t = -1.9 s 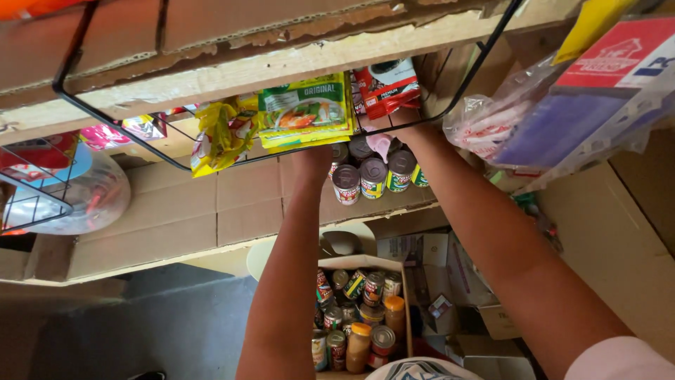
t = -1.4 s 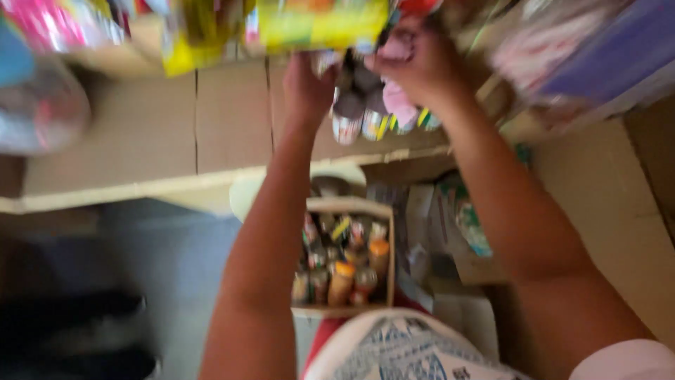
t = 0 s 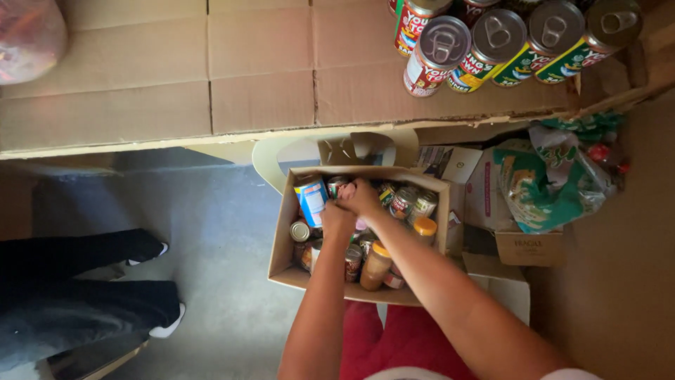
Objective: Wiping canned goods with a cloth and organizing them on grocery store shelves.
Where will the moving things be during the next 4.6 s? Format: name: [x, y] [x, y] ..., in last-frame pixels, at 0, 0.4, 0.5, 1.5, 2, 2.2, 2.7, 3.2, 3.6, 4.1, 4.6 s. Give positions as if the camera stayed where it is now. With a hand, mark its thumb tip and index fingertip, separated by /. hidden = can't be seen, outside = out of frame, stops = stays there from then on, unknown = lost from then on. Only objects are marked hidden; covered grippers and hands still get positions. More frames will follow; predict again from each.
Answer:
pink cloth: [351, 201] [358, 209] [360, 210] [422, 229] [606, 178] outside outside outside [566, 124] [418, 229] [393, 208]
red sardine can: [337, 189] [341, 188] [344, 189] [398, 220] [549, 107] outside outside outside outside stops
left hand: [345, 205]/[337, 204] [337, 208]/[340, 200] [340, 207]/[340, 206] [413, 229]/[400, 196] [572, 161]/[565, 77] outside outside outside outside [372, 231]/[375, 228] [381, 228]/[372, 213]
right hand: [335, 201]/[351, 189] [346, 209]/[357, 188] [348, 208]/[357, 190] [406, 200]/[406, 193] [559, 181]/[586, 113] [668, 54]/outside outside outside [534, 97]/[623, 20] [396, 221]/[409, 211] [392, 211]/[386, 195]

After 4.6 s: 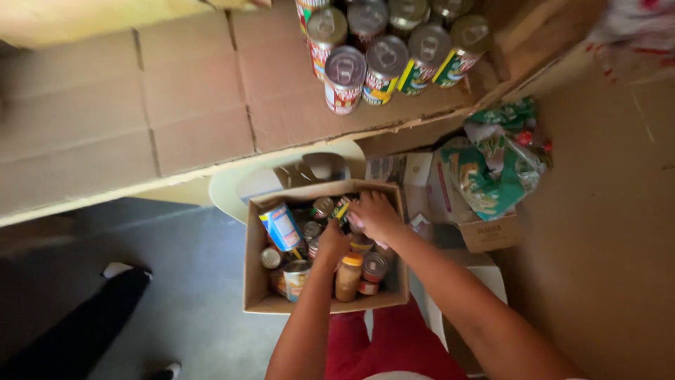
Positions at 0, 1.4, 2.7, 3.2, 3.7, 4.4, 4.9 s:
pink cloth: [358, 216] [500, 5] [415, 195] [325, 215] [314, 227] [398, 217] [486, 228]
tall blue can with yellow rim: [282, 227] [282, 227] [282, 227] [282, 227] [280, 219] [391, 268] [459, 265]
open cardboard box of cans: [326, 248] [326, 248] [326, 248] [349, 240] [353, 233] stops
left hand: [352, 237]/[342, 225] outside [324, 141]/[314, 146] [287, 231]/[281, 220] [307, 228]/[276, 213] [367, 231]/[323, 191] [389, 225]/[373, 193]
right hand: [357, 219]/[348, 206] outside [389, 203]/[381, 172] [312, 195]/[313, 196] [301, 220]/[300, 217] [373, 222]/[350, 204] [468, 236]/[477, 211]

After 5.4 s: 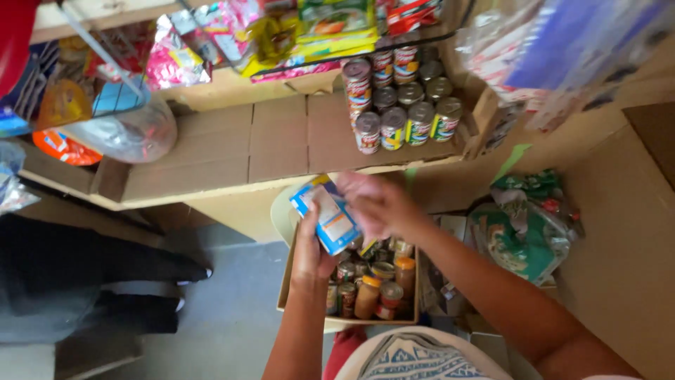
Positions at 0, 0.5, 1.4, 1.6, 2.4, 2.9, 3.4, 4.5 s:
pink cloth: [361, 203] [329, 213] [331, 216] [306, 188] [249, 154] [212, 149] [227, 153] [330, 274]
tall blue can with yellow rim: [326, 215] [304, 205] [275, 188] [260, 161] [194, 120] [171, 109] [189, 106] [189, 106]
wide pale blue can: [323, 299] [323, 299] [323, 299] [323, 299] [323, 299] [323, 299] [323, 299] [315, 288]
left hand: [309, 204]/[326, 190] [298, 190]/[316, 181] [272, 185]/[273, 169] [272, 173]/[257, 154] [220, 165]/[203, 150] [199, 149]/[193, 141] [207, 155]/[197, 147] [325, 298]/[304, 280]
right hand: [354, 206]/[343, 192] [327, 225]/[312, 170] [310, 219]/[307, 198] [279, 192]/[280, 163] [242, 156]/[239, 124] [197, 143]/[200, 128] [215, 152]/[218, 141] [327, 283]/[321, 279]

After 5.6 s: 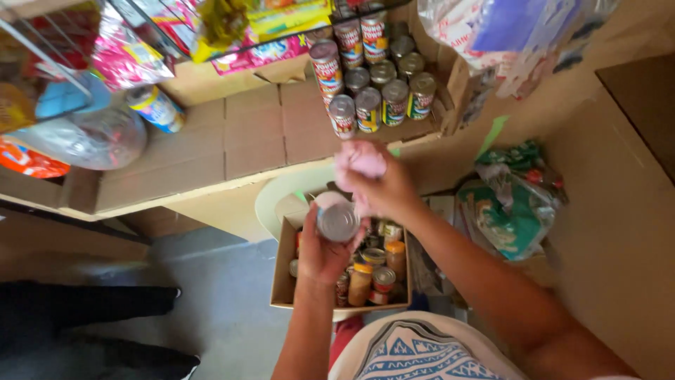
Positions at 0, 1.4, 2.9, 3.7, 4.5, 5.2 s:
pink cloth: [361, 169] [349, 204] [223, 158] [194, 122] [275, 197] [356, 278]
wide pale blue can: [337, 220] [310, 183] [196, 148] [179, 112] [166, 107] [154, 102]
left hand: [312, 206]/[340, 203] [313, 187]/[326, 177] [195, 175]/[167, 154] [194, 134]/[181, 121] [263, 213]/[265, 200] [356, 296]/[342, 274]
right hand: [344, 177]/[348, 148] [339, 211]/[346, 152] [217, 162]/[212, 155] [181, 115]/[179, 115] [269, 201]/[266, 192] [349, 283]/[349, 285]

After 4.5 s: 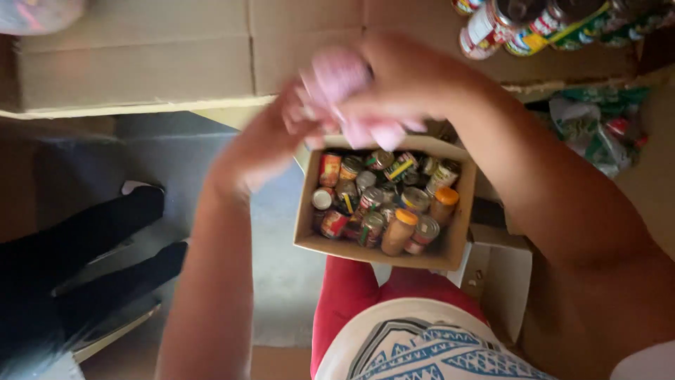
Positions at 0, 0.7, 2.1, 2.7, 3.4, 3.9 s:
pink cloth: [350, 97] [394, 182] [469, 142] outside outside [251, 28]
peanut butter jar with orange lid: [399, 231] hidden [383, 110] outside outside outside
left hand: [319, 116]/[319, 88] [392, 204]/[379, 177] [425, 155]/[385, 89] outside outside [198, 50]/[168, 22]
right hand: [342, 108]/[332, 82] [385, 187]/[383, 187] [449, 149]/[432, 102] outside outside [233, 50]/[224, 29]

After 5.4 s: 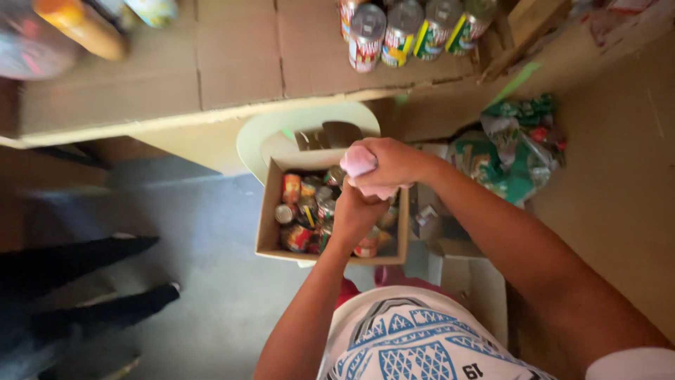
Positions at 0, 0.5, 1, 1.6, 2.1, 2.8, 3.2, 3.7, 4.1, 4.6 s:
pink cloth: [364, 169] [371, 137] [323, 77] [105, 9] [100, 3] [87, 20] [162, 76] [349, 183] [345, 199] [347, 165]
peanut butter jar with orange lid: [82, 25] [82, 25] [82, 25] [82, 25] outside [44, 0] [44, 0] hidden hidden hidden
peanut butter jar with orange lid: hidden [330, 140] [237, 108] [124, 9] [133, 7] [106, 63] [68, 60] stops
blue and white can: [364, 201] [364, 201] [364, 201] [364, 201] [364, 201] [364, 201] [364, 201] [364, 201] [355, 195] [341, 186]
left hand: [389, 204]/[368, 178] [377, 154]/[348, 119] [251, 97]/[226, 82] [109, 40]/[48, 16] [75, 3]/outside [80, 52]/[27, 55] [142, 98]/[96, 94] [330, 214]/[327, 202] [350, 213]/[338, 203] [355, 209]/[329, 174]
right hand: [356, 184]/[350, 162] [362, 135]/[347, 113] [307, 87]/[307, 67] [85, 22]/outside [80, 9]/outside [77, 28]/[79, 10] [153, 103]/[145, 59] [339, 186]/[337, 179] [350, 209]/[343, 204] [362, 187]/[349, 159]

